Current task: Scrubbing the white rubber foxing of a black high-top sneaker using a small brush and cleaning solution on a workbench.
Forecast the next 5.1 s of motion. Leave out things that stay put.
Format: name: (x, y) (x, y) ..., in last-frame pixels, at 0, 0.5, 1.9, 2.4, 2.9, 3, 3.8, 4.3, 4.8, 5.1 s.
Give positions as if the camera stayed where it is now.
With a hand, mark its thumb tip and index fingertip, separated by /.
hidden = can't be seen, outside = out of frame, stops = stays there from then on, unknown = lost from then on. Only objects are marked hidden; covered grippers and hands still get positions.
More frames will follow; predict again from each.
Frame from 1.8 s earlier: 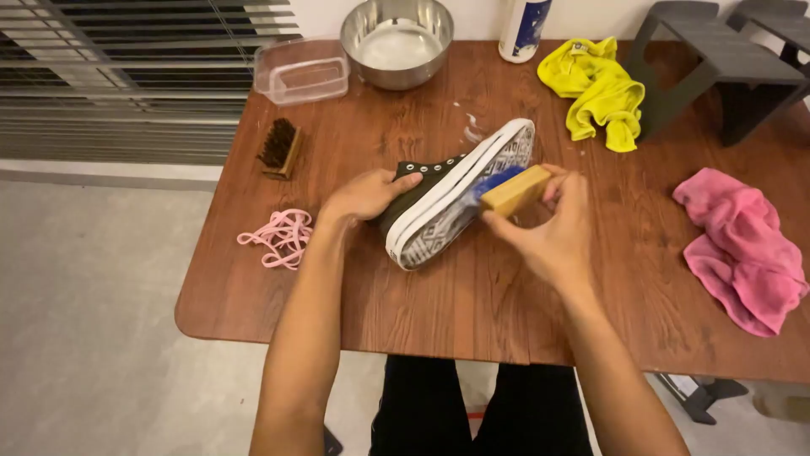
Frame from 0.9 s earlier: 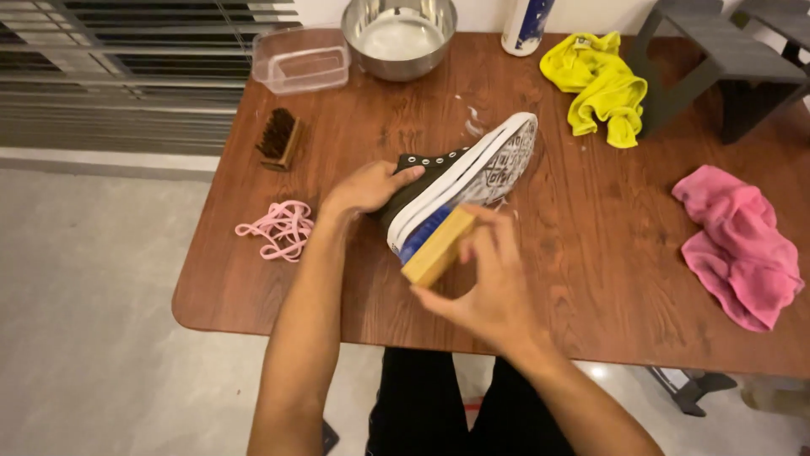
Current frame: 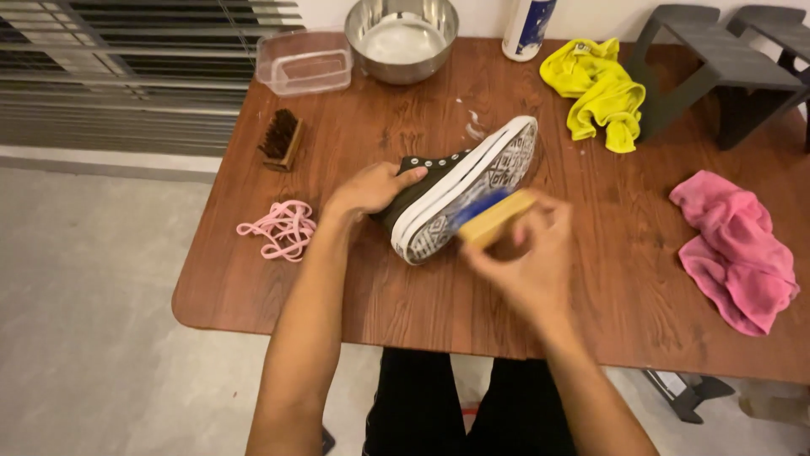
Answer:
wooden brush with blue bristles: (494, 217) (464, 252) (499, 232) (484, 207) (499, 186) (557, 136) (543, 148) (522, 173) (503, 195) (499, 206)
right hand: (470, 252)/(522, 246) (444, 290)/(497, 283) (477, 265)/(526, 266) (463, 253)/(520, 238) (484, 230)/(541, 216) (530, 177)/(583, 172) (523, 174)/(576, 172) (497, 204)/(552, 202) (478, 221)/(536, 217) (470, 234)/(529, 230)

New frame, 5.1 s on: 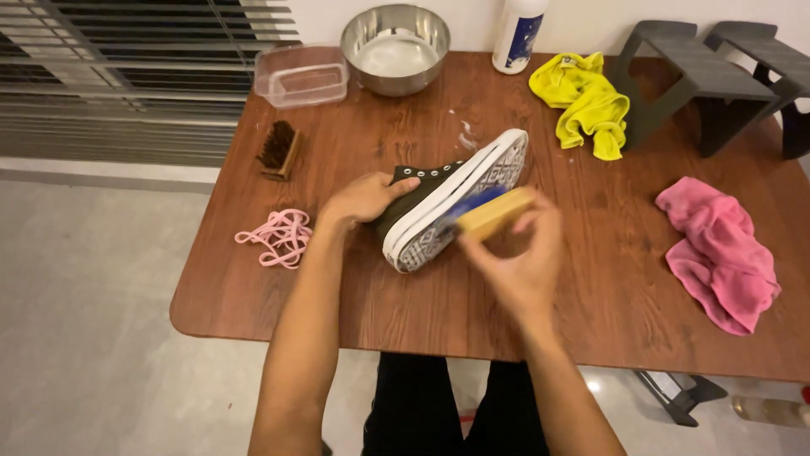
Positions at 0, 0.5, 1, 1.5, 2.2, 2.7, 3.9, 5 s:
wooden brush with blue bristles: (491, 212) (453, 232) (432, 249) (469, 247) (523, 195) (572, 123) (549, 140) (533, 167)
right hand: (464, 239)/(520, 234) (424, 266)/(484, 254) (406, 293)/(465, 271) (449, 281)/(497, 264) (503, 224)/(551, 209) (564, 132)/(609, 119) (542, 146)/(565, 129) (521, 178)/(559, 164)

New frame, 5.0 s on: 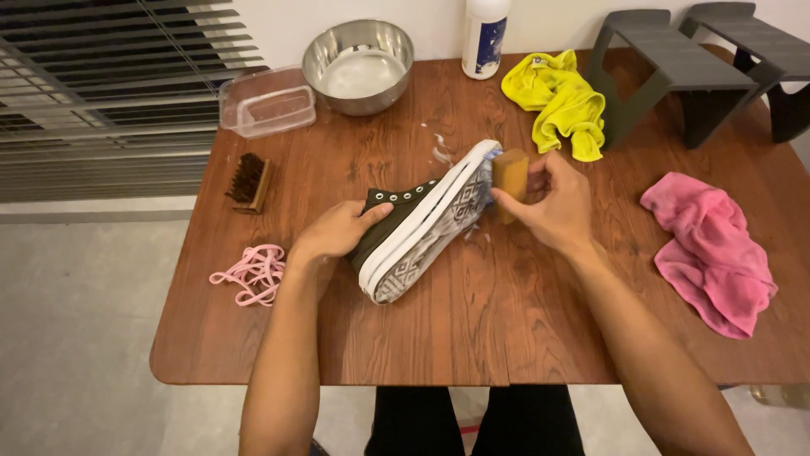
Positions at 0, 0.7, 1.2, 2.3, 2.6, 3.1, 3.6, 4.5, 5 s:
black high-top sneaker: (425, 220) (425, 224) (422, 224) (422, 223) (420, 223) (415, 225) (416, 224) (413, 223) (407, 232)
wooden brush with blue bristles: (504, 181) (507, 183) (510, 171) (517, 150) (503, 173) (494, 184) (511, 163) (478, 193) (459, 213)
right hand: (493, 194)/(531, 177) (498, 198)/(530, 175) (499, 194)/(532, 169) (506, 168)/(540, 151) (491, 196)/(526, 173) (488, 206)/(517, 178) (497, 185)/(528, 164) (472, 214)/(501, 194) (455, 238)/(482, 208)

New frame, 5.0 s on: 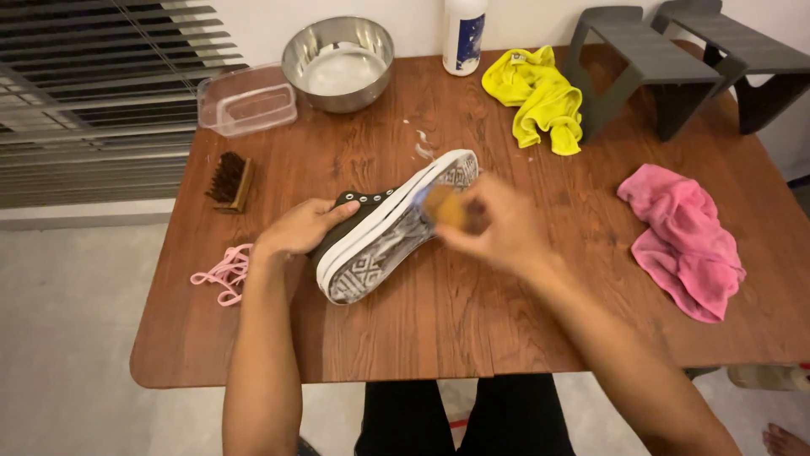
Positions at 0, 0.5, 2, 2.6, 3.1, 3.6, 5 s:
wooden brush with blue bristles: (442, 206) (500, 159) (496, 164) stops
right hand: (438, 232)/(464, 201) (493, 163)/(516, 145) (488, 179)/(511, 148) (487, 177)/(512, 152) (486, 181)/(512, 154) (485, 181)/(511, 154) (479, 180)/(507, 149)

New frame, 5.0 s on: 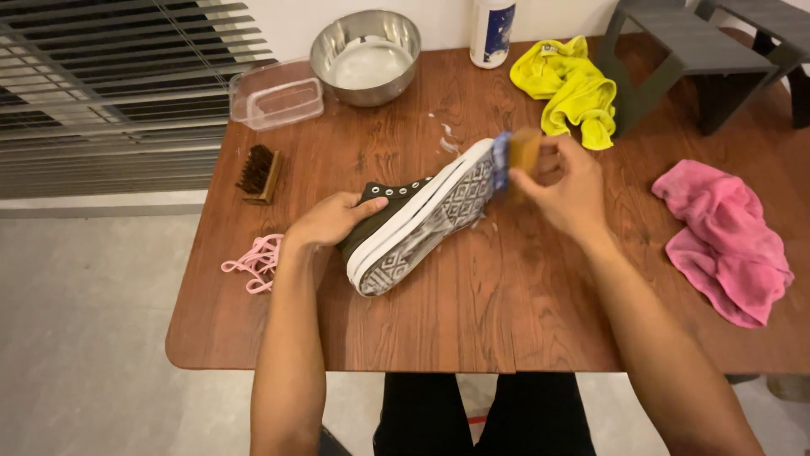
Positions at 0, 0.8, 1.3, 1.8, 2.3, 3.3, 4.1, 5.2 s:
wooden brush with blue bristles: (516, 158) (521, 151) (525, 149) (517, 156) (515, 160) (505, 162) (535, 141) (514, 155)
right hand: (505, 174)/(534, 142) (515, 155)/(539, 128) (523, 153)/(545, 126) (515, 161)/(537, 131) (519, 156)/(533, 130) (494, 183)/(527, 154) (526, 153)/(557, 128) (505, 174)/(532, 150)

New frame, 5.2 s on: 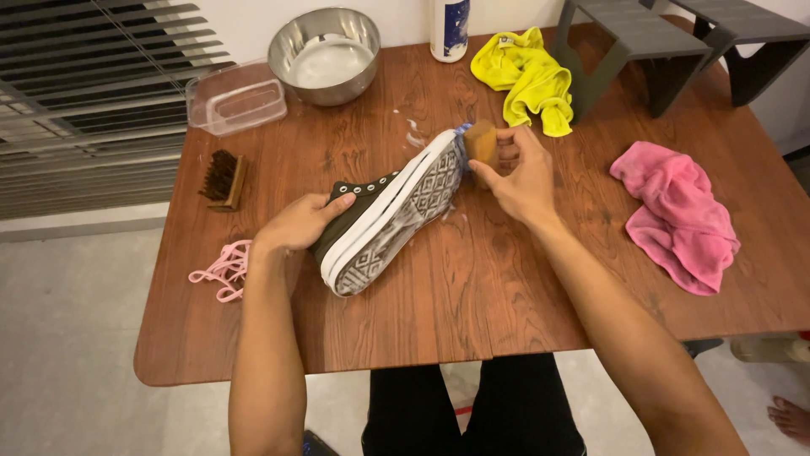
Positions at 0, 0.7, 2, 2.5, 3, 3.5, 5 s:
wooden brush with blue bristles: (477, 146) (462, 171) (452, 181) (470, 161) (465, 161) (444, 187) (470, 168)
right hand: (470, 165)/(494, 140) (453, 184)/(481, 158) (442, 196)/(472, 168) (460, 174)/(491, 146) (469, 182)/(481, 152) (442, 208)/(441, 205) (474, 171)/(483, 135)

